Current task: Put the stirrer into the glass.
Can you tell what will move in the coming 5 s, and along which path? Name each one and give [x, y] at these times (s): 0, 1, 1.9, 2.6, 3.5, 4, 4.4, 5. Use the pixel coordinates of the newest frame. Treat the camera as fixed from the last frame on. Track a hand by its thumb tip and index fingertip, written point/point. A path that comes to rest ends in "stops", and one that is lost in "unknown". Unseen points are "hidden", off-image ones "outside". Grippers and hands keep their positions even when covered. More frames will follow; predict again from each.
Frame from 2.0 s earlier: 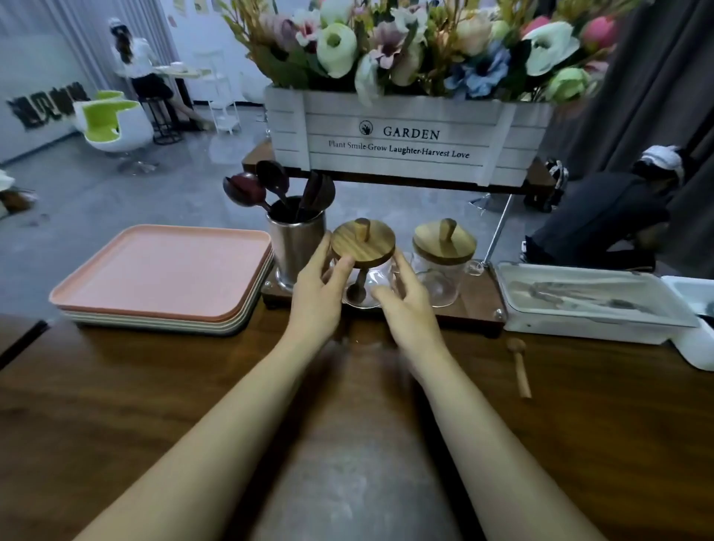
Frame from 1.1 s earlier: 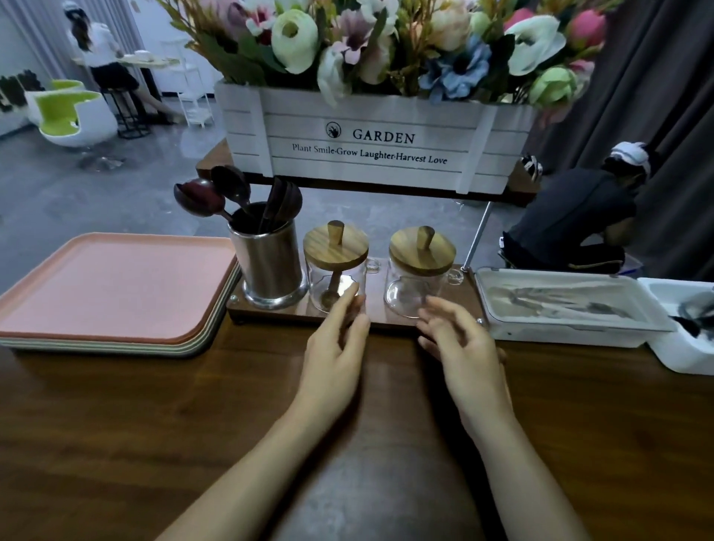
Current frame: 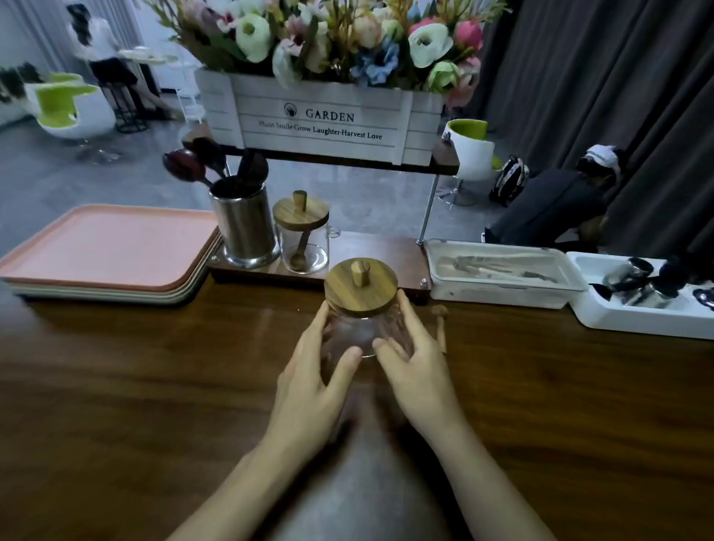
clear glass cup with handle: [363, 328] [377, 416] [376, 389] [370, 391] stops
round wooden lid with knob: [360, 284] [380, 390] [404, 341] [413, 370] [421, 376] stops
small wooden stirrer spoon: [441, 328] [441, 328] [441, 328] [441, 328] [436, 327] [409, 317] [387, 327] [374, 379]
left hand: [353, 352]/[330, 300] [399, 420]/[361, 320] [406, 407]/[353, 306] [391, 416]/[363, 339] stops
right hand: [378, 342]/[398, 291] [371, 377]/[378, 336] [397, 325]/[404, 308] [400, 362]/[407, 345] [456, 339]/[455, 333] [447, 329]/[439, 316] [433, 333]/[420, 328] [397, 370]/[394, 365]

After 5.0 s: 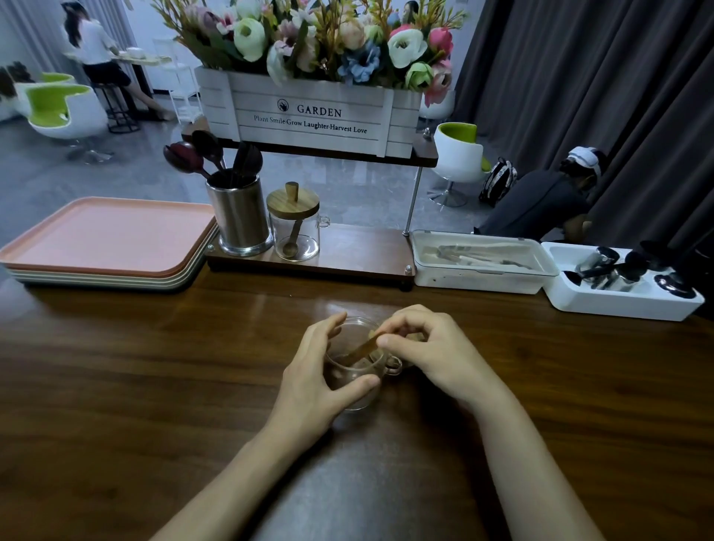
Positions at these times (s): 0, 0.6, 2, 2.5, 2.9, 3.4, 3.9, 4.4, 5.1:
clear glass cup with handle: [354, 360] [354, 361] [351, 377] [357, 382] [363, 367] [367, 360] [376, 266] [369, 241] [366, 239]
round wooden lid with knob: [404, 341] hidden [355, 335] [356, 336] [363, 324] [366, 317] [378, 226] [372, 206] [370, 208]
small wooden stirrer spoon: [359, 351] [358, 353] hidden hidden hidden hidden hidden [367, 242] [366, 241]
left hand: [377, 380]/[349, 313] [377, 378]/[348, 313] [380, 390]/[340, 307] [350, 353]/[335, 312] [360, 344]/[341, 301] [356, 347]/[351, 310] [372, 250]/[351, 219] [365, 240]/[353, 203] [361, 250]/[336, 210]
right hand: [379, 340]/[376, 336] [371, 340]/[360, 337] [352, 337]/[352, 318] [355, 340]/[364, 306] [388, 339]/[382, 315] [391, 340]/[386, 316] [389, 248]/[397, 230] [381, 220]/[391, 211] [379, 239]/[405, 212]

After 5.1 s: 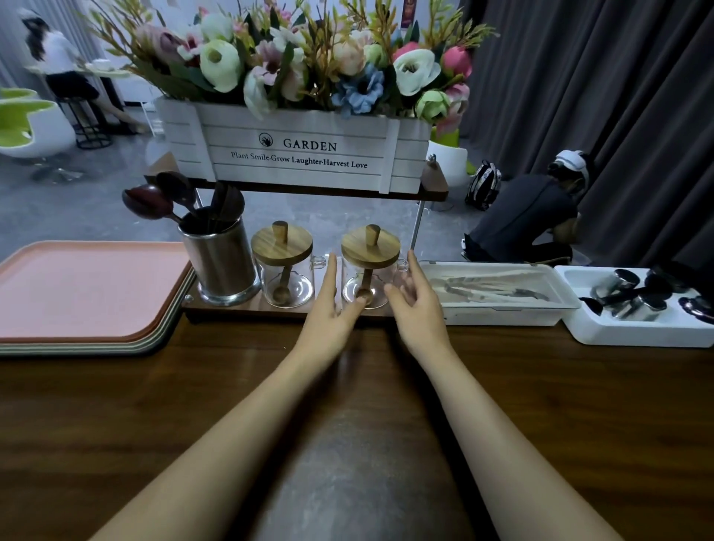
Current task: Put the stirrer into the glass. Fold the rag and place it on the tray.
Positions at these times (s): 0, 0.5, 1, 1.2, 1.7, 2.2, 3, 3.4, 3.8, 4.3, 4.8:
purple and gray rag: hidden hidden outside outside outside outside outside outside outside outside [684, 518]
left hand: [365, 297]/[333, 251] [403, 388]/[397, 348] [655, 512]/[649, 461] outside outside outside [659, 526]/[668, 503] [643, 495]/[664, 479] [626, 412]/[644, 410] [583, 379]/[598, 370] [573, 447]/[547, 444]
right hand: [384, 282]/[410, 248] [466, 390]/[466, 359] outside outside outside outside outside/[686, 539] outside outside outside outside

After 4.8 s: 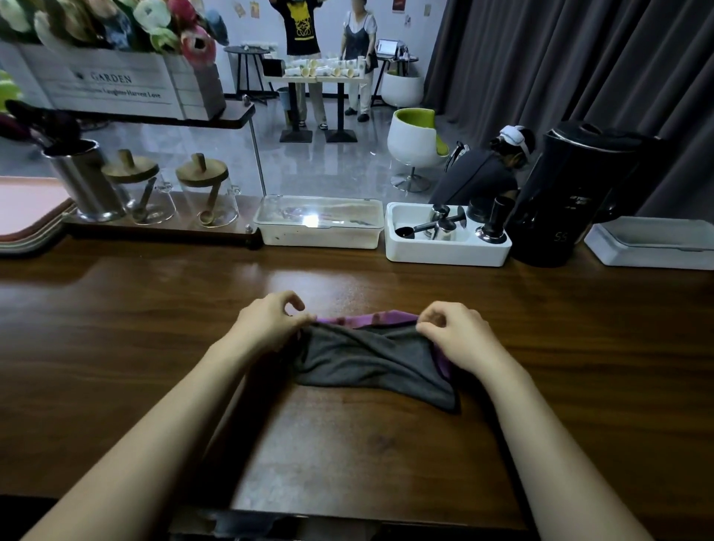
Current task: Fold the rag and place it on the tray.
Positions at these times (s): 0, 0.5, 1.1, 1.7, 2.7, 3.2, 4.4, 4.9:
purple and gray rag: [375, 357] [373, 345] [383, 259] [388, 262] [380, 319] [383, 285] [373, 271] [374, 259]
left hand: [316, 314]/[302, 313] [306, 296]/[314, 281] [296, 205]/[299, 198] [300, 213]/[299, 214] [316, 334]/[308, 318] [305, 243]/[310, 235] [284, 224]/[294, 210] [286, 209]/[290, 209]
right hand: [415, 322]/[420, 326] [415, 309]/[416, 308] [454, 207]/[462, 202] [460, 242]/[464, 236] [439, 351]/[436, 327] [463, 264]/[453, 256] [460, 228]/[451, 222] [464, 219]/[461, 231]

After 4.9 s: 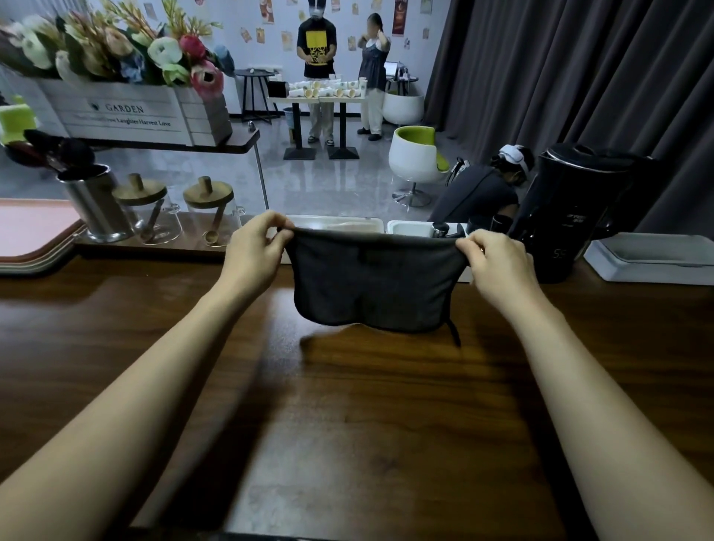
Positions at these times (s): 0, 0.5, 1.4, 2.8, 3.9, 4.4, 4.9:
purple and gray rag: [375, 279] [365, 357] [357, 353] [357, 373] [358, 352] [356, 356] [357, 359]
left hand: [288, 231]/[293, 231] [277, 367]/[279, 369] [347, 329]/[354, 309] [339, 353]/[342, 336] [334, 374]/[336, 359] [347, 390]/[352, 354] [342, 385]/[349, 359]
right hand: [462, 239]/[459, 250] [441, 374]/[439, 390] [366, 390]/[372, 365] [377, 351]/[381, 333] [376, 377]/[377, 365] [372, 380]/[369, 370] [369, 383]/[365, 359]

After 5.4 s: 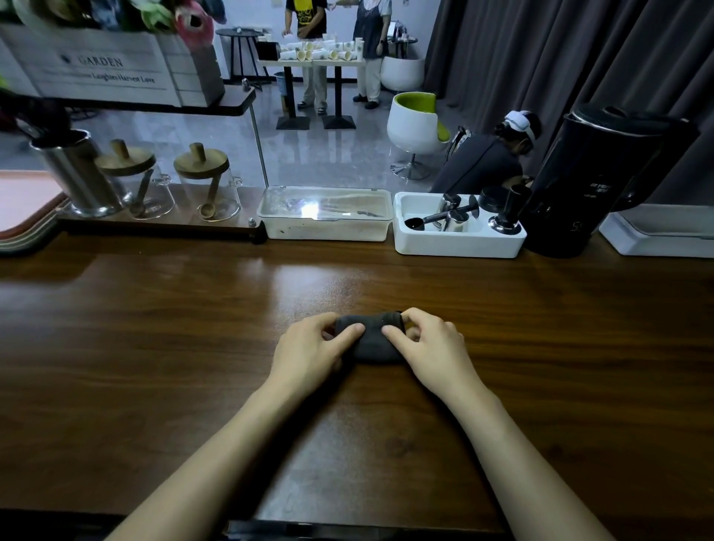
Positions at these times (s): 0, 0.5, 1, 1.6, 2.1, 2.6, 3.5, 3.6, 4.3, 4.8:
purple and gray rag: [370, 337] [371, 341] [371, 341] [370, 341] [368, 340] [367, 342] [294, 340] [255, 338] outside outside
left hand: [357, 323]/[336, 343] [359, 325]/[355, 321] [354, 342]/[355, 309] [353, 356]/[353, 312] [351, 351]/[352, 313] [350, 354]/[350, 313] [269, 364]/[265, 320] [227, 360]/[225, 317] outside outside
right hand: [385, 324]/[397, 330] [389, 340]/[365, 312] [371, 352]/[369, 312] [369, 356]/[363, 319] [369, 355]/[363, 318] [371, 356]/[364, 319] [304, 357]/[292, 321] [265, 353]/[252, 319] [1, 326]/outside outside

